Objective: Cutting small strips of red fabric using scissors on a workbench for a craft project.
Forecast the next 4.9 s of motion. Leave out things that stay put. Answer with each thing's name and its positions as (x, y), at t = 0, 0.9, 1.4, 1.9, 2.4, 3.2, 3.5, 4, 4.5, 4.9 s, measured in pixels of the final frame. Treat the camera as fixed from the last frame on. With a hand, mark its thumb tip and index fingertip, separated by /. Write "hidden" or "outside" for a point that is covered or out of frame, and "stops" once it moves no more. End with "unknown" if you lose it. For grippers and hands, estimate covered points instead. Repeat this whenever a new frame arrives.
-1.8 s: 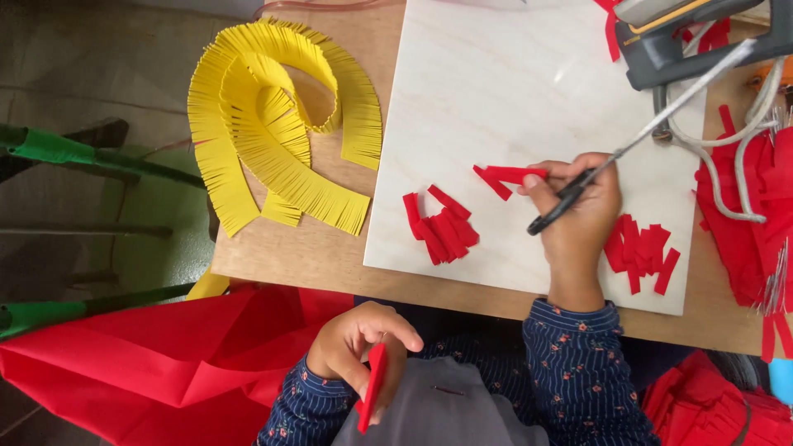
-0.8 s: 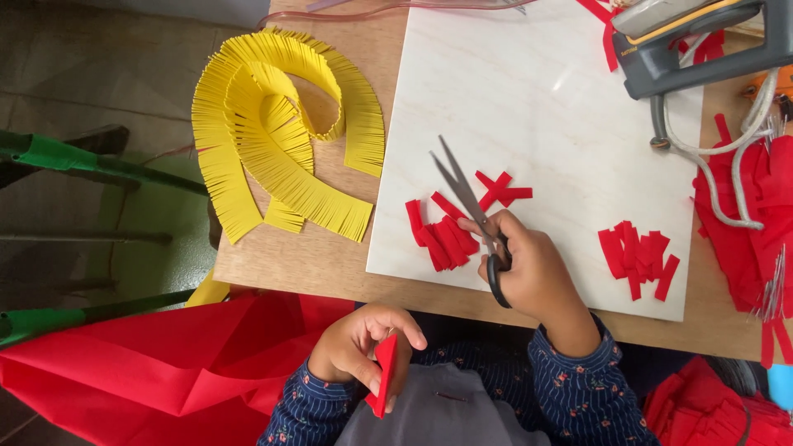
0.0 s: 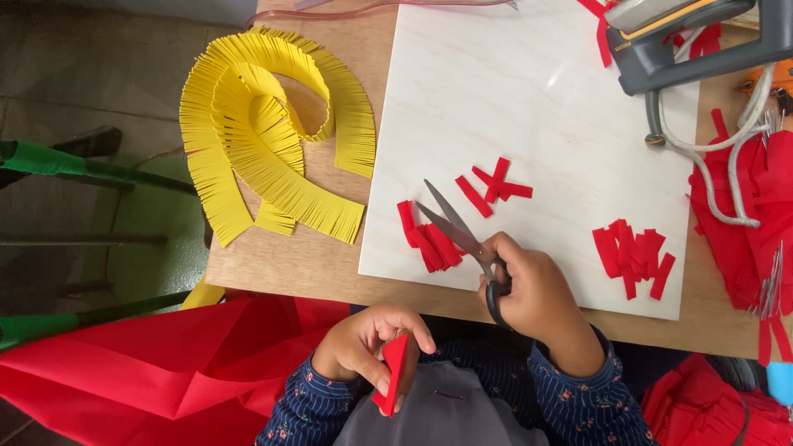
black-handled scissors: (478, 253) (466, 264) (467, 264) (466, 266) (465, 266) (465, 267) (465, 267) (465, 267) (491, 250) (458, 271)
folded red fabric piece: (392, 373) (395, 376) (400, 376) (403, 380) stops
left hand: (387, 392)/(431, 349) (389, 394)/(431, 353) (393, 393)/(435, 355) (397, 397)/(440, 359) stops
right hand: (487, 282)/(486, 268) (479, 292)/(466, 269) (481, 293)/(463, 262) (480, 295)/(462, 259) (479, 294)/(462, 259) (484, 296)/(460, 259) (491, 296)/(459, 257) (484, 295)/(459, 256) (498, 278)/(493, 249) (486, 298)/(451, 256)

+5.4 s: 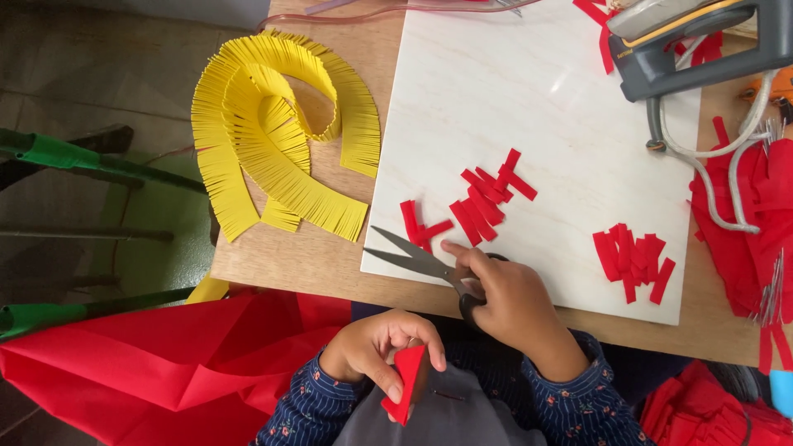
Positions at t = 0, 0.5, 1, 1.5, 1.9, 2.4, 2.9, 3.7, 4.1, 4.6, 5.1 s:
black-handled scissors: (449, 274) (443, 260) (442, 265) (461, 230) (560, 300) (694, 359) (734, 404) (753, 420) (733, 392) (743, 415) (746, 415)
folded red fabric piece: (405, 383) (405, 383) (407, 384) (419, 330) (486, 323) (583, 357) (627, 382) (647, 388) (632, 371) (647, 386) (648, 387)
small bunch of red fabric strips: (507, 177) (507, 177) (507, 177) (507, 177) (507, 177) (527, 168) (553, 164) (645, 201) (633, 188) (639, 191) (614, 180)
pile of red fabric strips: (425, 232) (430, 229) (475, 210) (475, 210) (475, 210) (501, 190) (521, 185) (630, 221) (586, 209) (619, 220) (593, 207)
left hand: (397, 399)/(440, 365) (399, 399)/(440, 363) (401, 400)/(440, 369) (429, 345)/(427, 333) (493, 331)/(490, 301) (532, 201)/(479, 143) (562, 191)/(574, 155) (687, 175)/(686, 167) (584, 266)/(568, 201) (631, 206)/(625, 181) (601, 169)/(590, 165)
right hand: (478, 300)/(446, 247) (468, 290)/(455, 263) (468, 296)/(441, 237) (440, 261)/(445, 230) (502, 317)/(538, 313) (609, 361)/(654, 364) (651, 389)/(698, 399) (672, 396)/(720, 410) (656, 376)/(699, 387) (669, 393)/(715, 406) (671, 395)/(715, 407)

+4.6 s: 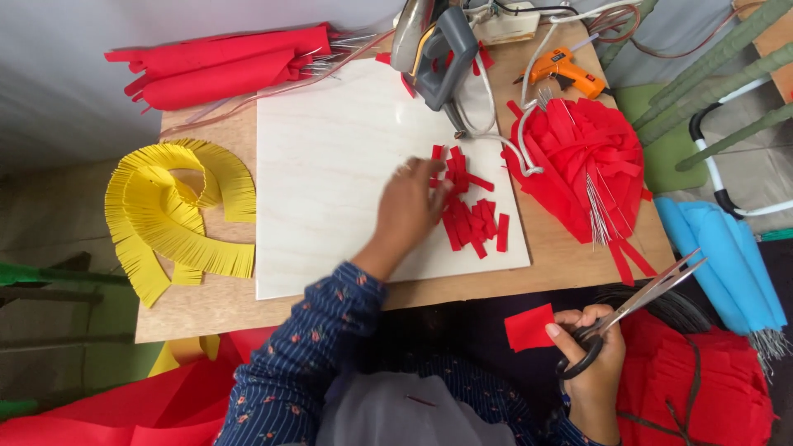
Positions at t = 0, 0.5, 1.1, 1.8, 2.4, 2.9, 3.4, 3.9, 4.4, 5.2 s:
black-handled scissors: (605, 323) (608, 323) (593, 307) (599, 304) (480, 219) (407, 214) (401, 215) (386, 204) (381, 207) (390, 213)
folded red fabric piece: (530, 327) (532, 327) (519, 318) (522, 317) (404, 258) (338, 251) (342, 260) (334, 271) (326, 270) (329, 259)
pile of red fabric strips: (446, 196) (447, 195) (447, 200) (459, 201) stops
left hand: (447, 183)/(442, 166) (439, 165)/(433, 165) (423, 188)/(416, 185) (456, 173)/(458, 164) (385, 278)/(380, 238) (347, 273)/(350, 260) (332, 265)/(333, 246) (328, 274)/(336, 260) (327, 279)/(329, 259) (333, 275)/(327, 244)
right hand: (549, 327)/(583, 324) (552, 328)/(585, 325) (539, 316)/(570, 310) (541, 315)/(573, 310) (420, 246)/(457, 235) (363, 240)/(395, 227) (355, 251)/(388, 234) (341, 244)/(371, 228) (334, 245)/(363, 230) (354, 261)/(380, 240)

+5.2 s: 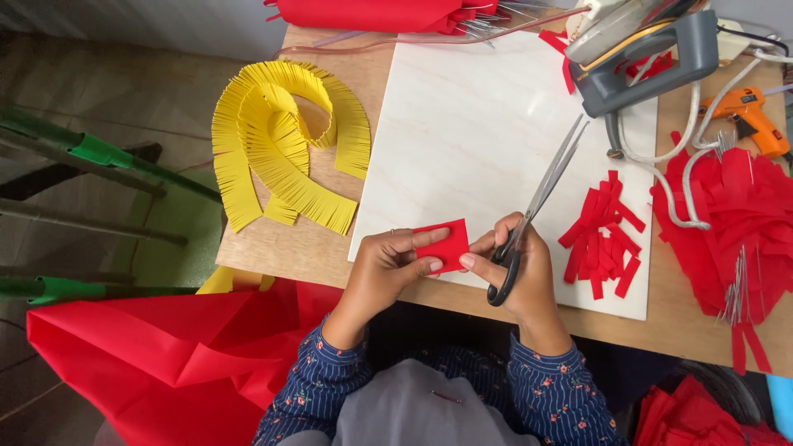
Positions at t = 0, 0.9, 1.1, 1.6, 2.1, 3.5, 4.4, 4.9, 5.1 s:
black-handled scissors: (525, 221) (458, 304) (459, 298) (456, 282) (457, 283) (462, 295) (501, 296) (405, 385) (420, 372)
folded red fabric piece: (441, 247) (425, 233) (422, 231) (419, 229) (424, 230) (433, 242) (348, 204) (437, 237) (464, 234)
left hand: (442, 266)/(443, 230) (427, 253)/(423, 214) (424, 250)/(420, 212) (423, 248)/(417, 213) (428, 248)/(422, 214) (436, 259)/(433, 226) (354, 220)/(338, 189) (436, 257)/(431, 223) (461, 254)/(459, 219)
right hand: (467, 257)/(502, 244) (435, 367)/(445, 330) (443, 349)/(448, 328) (440, 321)/(446, 317) (438, 327)/(449, 319) (446, 332)/(465, 333) (522, 331)/(517, 292) (363, 347)/(340, 326) (376, 337)/(351, 312)

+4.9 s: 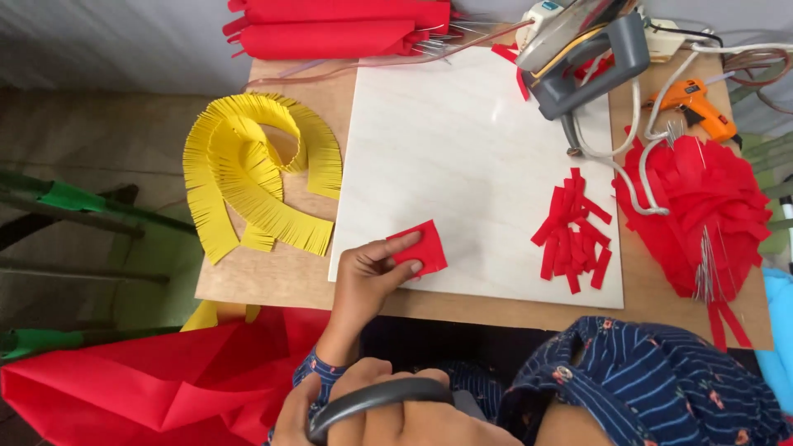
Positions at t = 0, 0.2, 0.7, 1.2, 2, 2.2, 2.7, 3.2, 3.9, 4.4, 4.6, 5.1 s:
black-handled scissors: (384, 399) (400, 385) (474, 272) (452, 297) (453, 293) (452, 294) (451, 295) (443, 296) (444, 303) (433, 319) stops
folded red fabric piece: (418, 250) (444, 244) (402, 222) (395, 230) (423, 259) (423, 260) (423, 260) (415, 261) (386, 256) (396, 266) (400, 267) (406, 266)
left hand: (418, 270)/(411, 237) (442, 264)/(437, 230) (406, 239)/(394, 209) (402, 245)/(392, 219) (428, 278)/(426, 248) (428, 277)/(424, 249) (428, 276)/(425, 248) (420, 276)/(417, 251) (396, 264)/(393, 256) (402, 282)/(397, 246) (406, 285)/(397, 243) (412, 284)/(400, 239)
right hand: (340, 366)/(315, 347) (354, 355)/(327, 332) (453, 363)/(475, 309) (441, 346)/(447, 333) (443, 336)/(448, 330) (445, 337)/(448, 332) (437, 329)/(450, 329) (428, 331)/(445, 330) (441, 346)/(446, 342) (425, 359)/(439, 354) (425, 358)/(438, 354) (427, 355)/(446, 354)

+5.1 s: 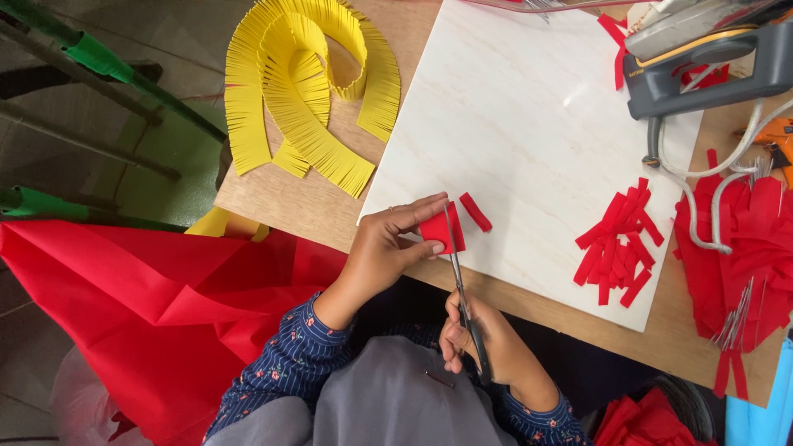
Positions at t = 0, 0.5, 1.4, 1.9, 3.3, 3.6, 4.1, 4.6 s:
black-handled scissors: (460, 287) (460, 287) (462, 281) (464, 281) (528, 237) (481, 277) (453, 282) (456, 282)
folded red fabric piece: (442, 229) (443, 229) (448, 235) (451, 231) (458, 242) (431, 213) (438, 223) (440, 223)
left hand: (443, 249)/(444, 200) (444, 249)/(446, 199) (445, 235)/(437, 188) (450, 233)/(441, 185) (453, 257)/(456, 234) (429, 235)/(424, 202) (437, 247)/(431, 206) (438, 248)/(430, 202)
right hand: (441, 324)/(457, 327) (441, 323)/(456, 327) (444, 319)/(461, 322) (440, 312)/(461, 317) (462, 262)/(494, 262) (459, 329)/(457, 308) (437, 333)/(442, 318) (440, 333)/(450, 320)

